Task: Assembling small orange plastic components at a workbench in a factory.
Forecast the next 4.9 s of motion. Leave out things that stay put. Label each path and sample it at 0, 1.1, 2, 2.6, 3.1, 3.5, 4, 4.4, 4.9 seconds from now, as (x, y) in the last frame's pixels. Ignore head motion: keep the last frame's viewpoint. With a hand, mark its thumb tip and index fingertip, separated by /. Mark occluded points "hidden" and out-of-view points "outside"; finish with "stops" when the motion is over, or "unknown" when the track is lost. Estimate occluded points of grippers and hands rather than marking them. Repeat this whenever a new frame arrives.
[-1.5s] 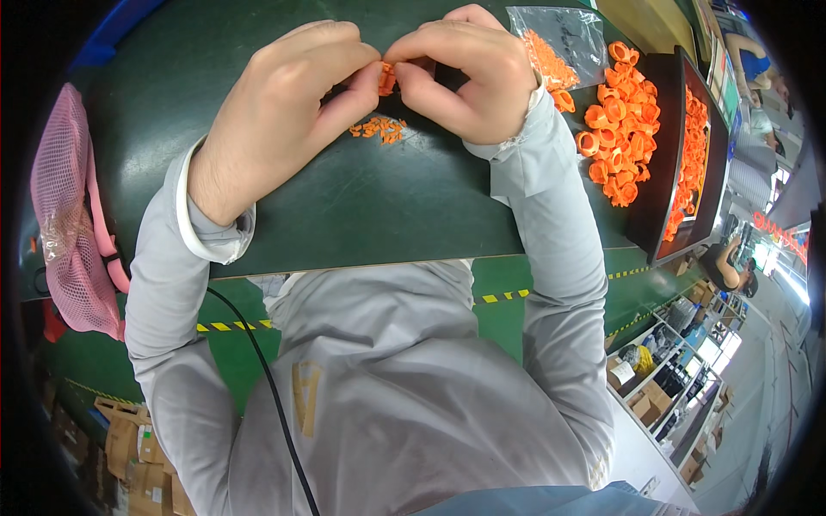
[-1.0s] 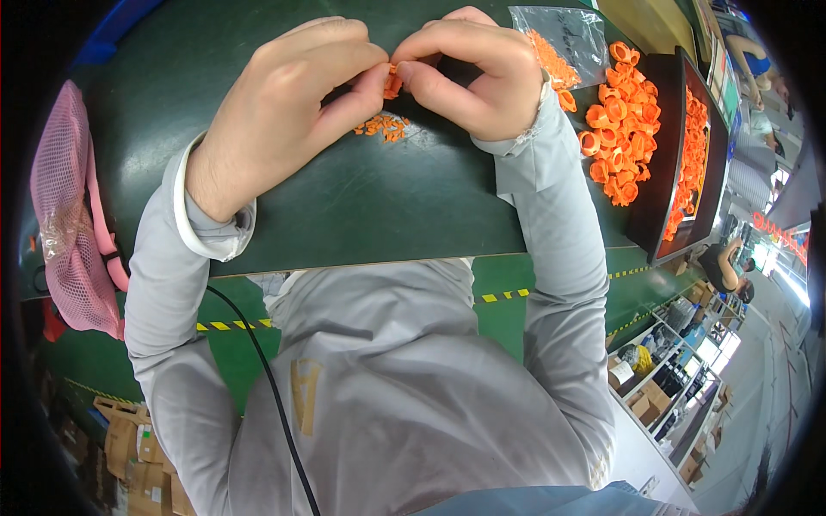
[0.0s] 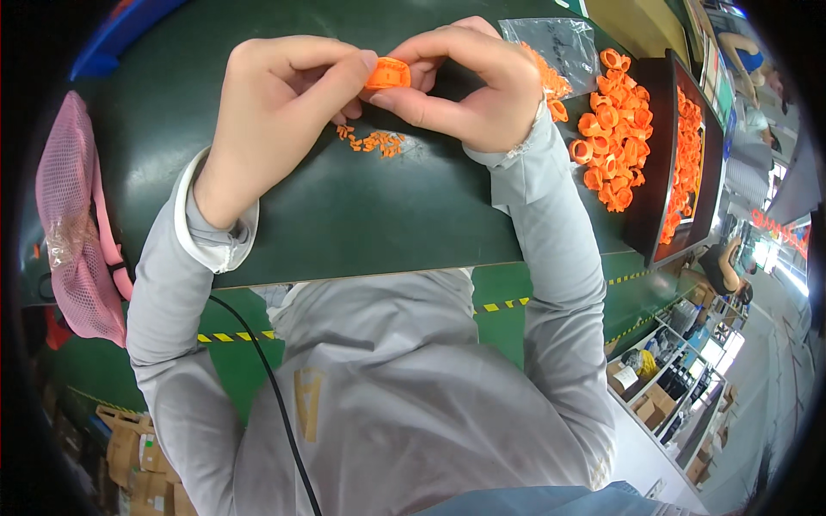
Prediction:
orange plastic ring housing: (387, 75) (393, 51) (393, 63) hidden hidden hidden hidden hidden hidden
orange plastic ring housing: (556, 111) (556, 111) (556, 111) (556, 111) (553, 114) (427, 30) (283, 0) (300, 17) (315, 32)
tiny orange plastic insert: hidden hidden hidden (331, 100) (331, 100) (331, 100) (331, 100) (341, 97) (364, 72)
left hand: (362, 65)/(372, 66) (351, 50)/(372, 29) (369, 68)/(390, 40) unknown
right hand: (386, 101)/(391, 66) (419, 43)/(397, 31) (407, 50)/(398, 50) (565, 121)/(574, 103) (542, 123)/(556, 102) (443, 31)/(400, 28) (394, 85)/(383, 61) (357, 107)/(348, 92) (408, 35)/(429, 37)

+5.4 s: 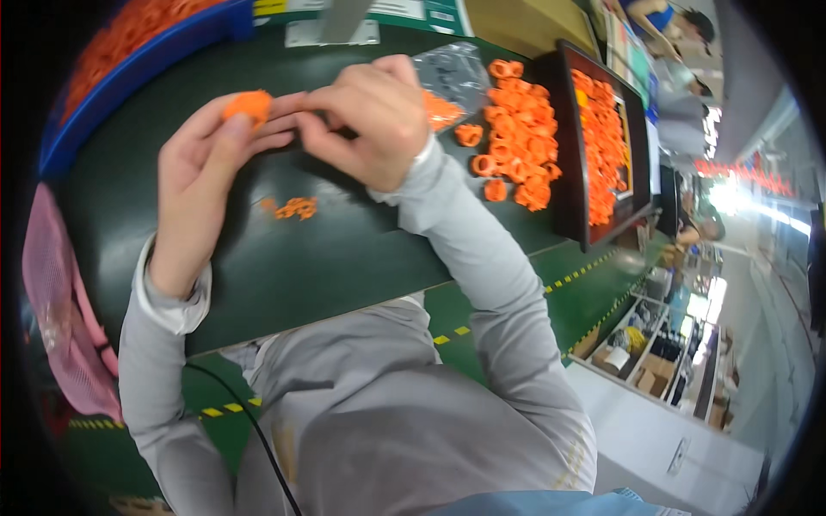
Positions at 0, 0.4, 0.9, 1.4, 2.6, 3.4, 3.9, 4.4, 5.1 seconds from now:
orange plastic ring housing: (248, 108) (249, 119) (268, 126) (276, 147) (282, 154) (275, 161) (280, 176) stops
tiny orange plastic insert: (283, 125) (299, 100) (298, 115) (285, 141) hidden hidden hidden hidden hidden
left hand: (236, 115)/(268, 96) (243, 117)/(281, 94) (267, 144)/(272, 116) (279, 165)/(269, 141) (290, 168)/(275, 157) (262, 161)/(272, 172) (271, 169)/(262, 180) (274, 171)/(266, 178) (272, 171)/(271, 175)
right hand: (309, 124)/(302, 115) (319, 102)/(313, 100) (317, 115)/(313, 111) (306, 145)/(297, 130) (293, 138)/(289, 133) (287, 185)/(289, 160) (296, 160)/(280, 156) (292, 165)/(284, 148) (303, 154)/(295, 151)

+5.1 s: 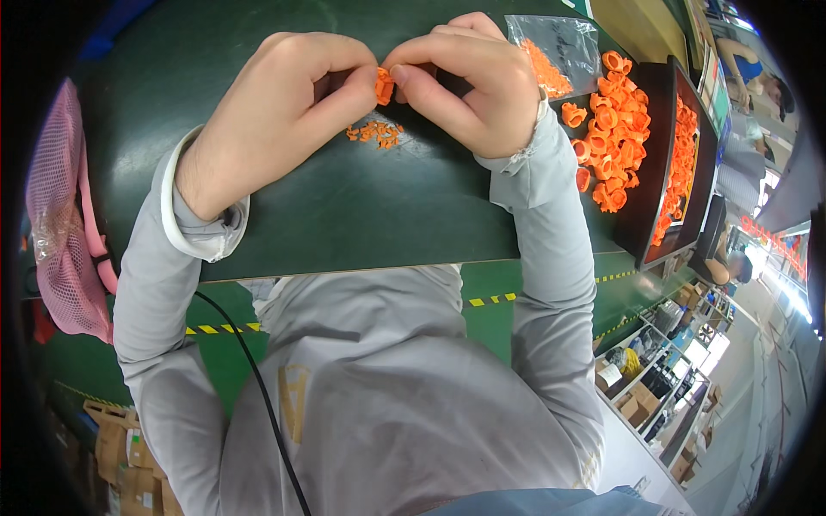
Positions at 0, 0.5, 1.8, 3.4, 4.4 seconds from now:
orange plastic ring housing: (383, 85) (387, 58) (397, 32) hidden hidden
left hand: (366, 81)/(360, 86) (365, 49)/(385, 49) (354, 42)/(370, 21) unknown
right hand: (405, 74)/(397, 68) (394, 80)/(391, 38) (406, 55)/(412, 25) (557, 99)/(564, 84) (413, 143)/(402, 122)

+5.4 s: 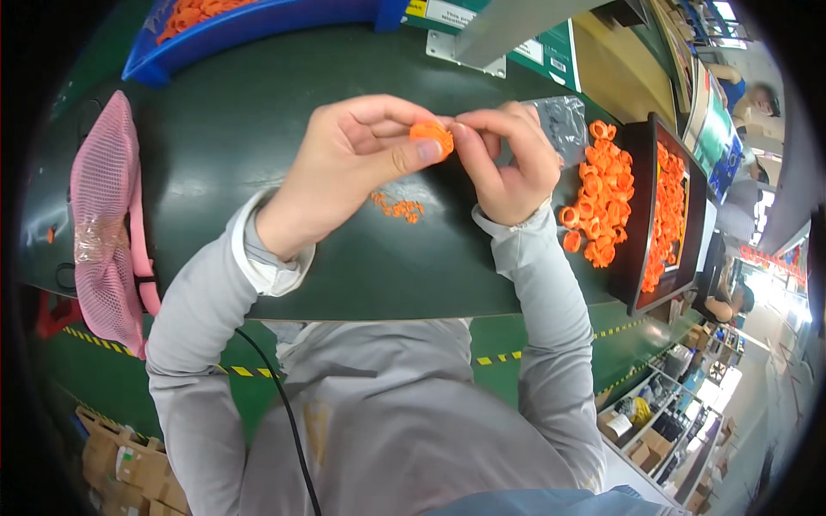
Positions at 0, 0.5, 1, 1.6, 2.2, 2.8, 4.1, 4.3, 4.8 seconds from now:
orange plastic ring housing: (431, 141) (428, 135) (431, 143) (427, 135) (428, 158) (430, 163) (433, 164) (432, 163) (432, 156)
tiny orange plastic insert: hidden hidden (447, 121) (454, 129) (428, 143) hidden hidden hidden hidden
left hand: (430, 147)/(440, 125) (418, 142)/(436, 119) (418, 149)/(434, 124) (419, 150)/(428, 116) (421, 168)/(423, 144) (417, 175)/(426, 147) (425, 175)/(428, 152) (423, 174)/(426, 149) (424, 174)/(428, 141)
right hand: (454, 132)/(459, 118) (454, 134)/(457, 119) (451, 131)/(459, 125) (451, 142)/(461, 133) (433, 155)/(442, 144) (442, 163)/(445, 152) (439, 151)/(438, 147) (442, 156)/(437, 147) (437, 149)/(429, 145)

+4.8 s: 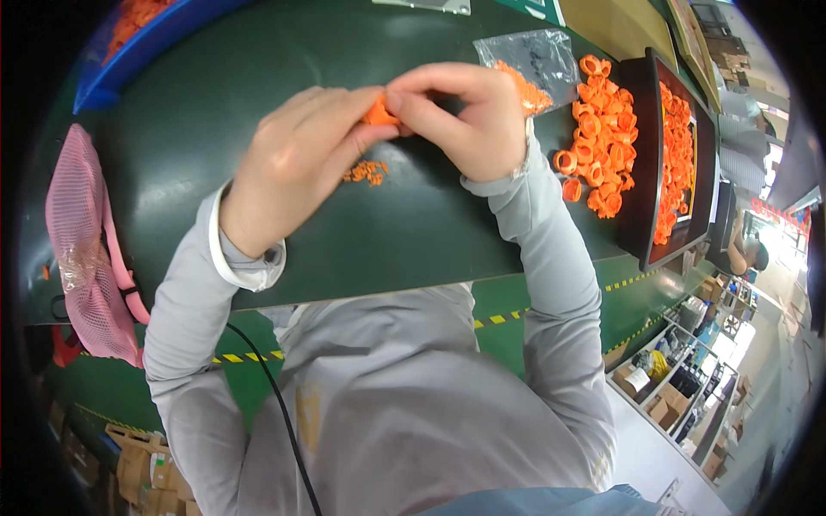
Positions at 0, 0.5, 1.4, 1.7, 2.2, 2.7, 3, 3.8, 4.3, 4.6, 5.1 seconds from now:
orange plastic ring housing: (381, 111) (377, 129) (382, 138) (383, 137) (384, 139) (383, 139) (383, 139) (384, 143) (368, 96) (384, 108) (390, 92)
left hand: (384, 134)/(382, 96) (362, 125)/(364, 113) (366, 131)/(367, 123) (369, 131)/(369, 125) (369, 134)/(370, 125) (367, 136)/(370, 125) (368, 135)/(371, 125) (371, 134)/(373, 127) (347, 82)/(360, 75) (355, 97)/(373, 105) (373, 106)/(381, 96)
right hand: (397, 104)/(388, 101) (386, 132)/(389, 114) (392, 133)/(393, 121) (402, 124)/(396, 121) (403, 130)/(394, 125) (399, 130)/(394, 126) (402, 129)/(396, 126) (402, 134)/(397, 128) (367, 141)/(379, 103) (388, 137)/(392, 107) (386, 121)/(395, 97)

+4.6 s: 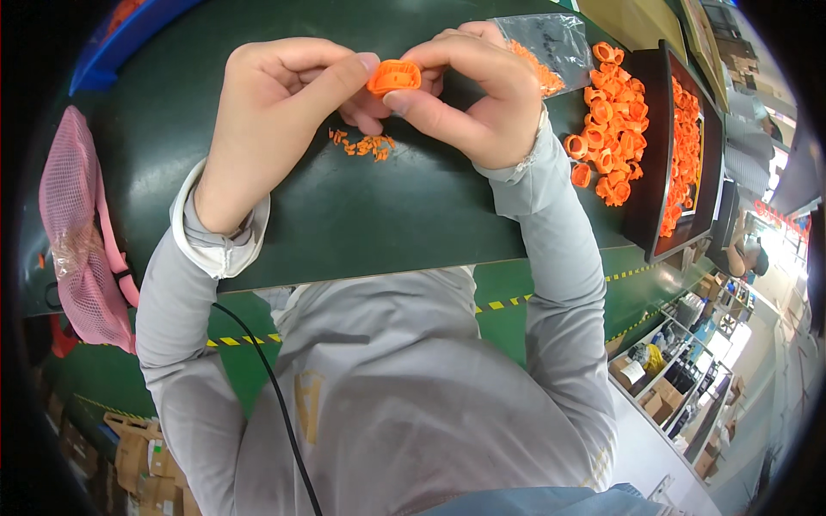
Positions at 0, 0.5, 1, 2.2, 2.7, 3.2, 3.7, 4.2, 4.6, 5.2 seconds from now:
orange plastic ring housing: (394, 77) (401, 60) hidden hidden hidden hidden hidden hidden hidden hidden
orange plastic ring housing: hidden hidden hidden (384, 45) (376, 33) (379, 33) (391, 62) (389, 71) (383, 66) (390, 79)
tiny orange plastic insert: hidden hidden hidden hidden hidden hidden hidden (420, 54) (423, 55) (400, 73)
left hand: (364, 64)/(382, 74) (383, 72)/(391, 64) unknown
right hand: (396, 108)/(402, 76) (395, 89)/(406, 65) (367, 107)/(373, 76) (415, 57)/(392, 18) (418, 141)/(399, 123) (410, 102)/(424, 92) (426, 50)/(440, 41) (433, 65)/(431, 53) (432, 62)/(438, 58) (409, 84)/(416, 76)

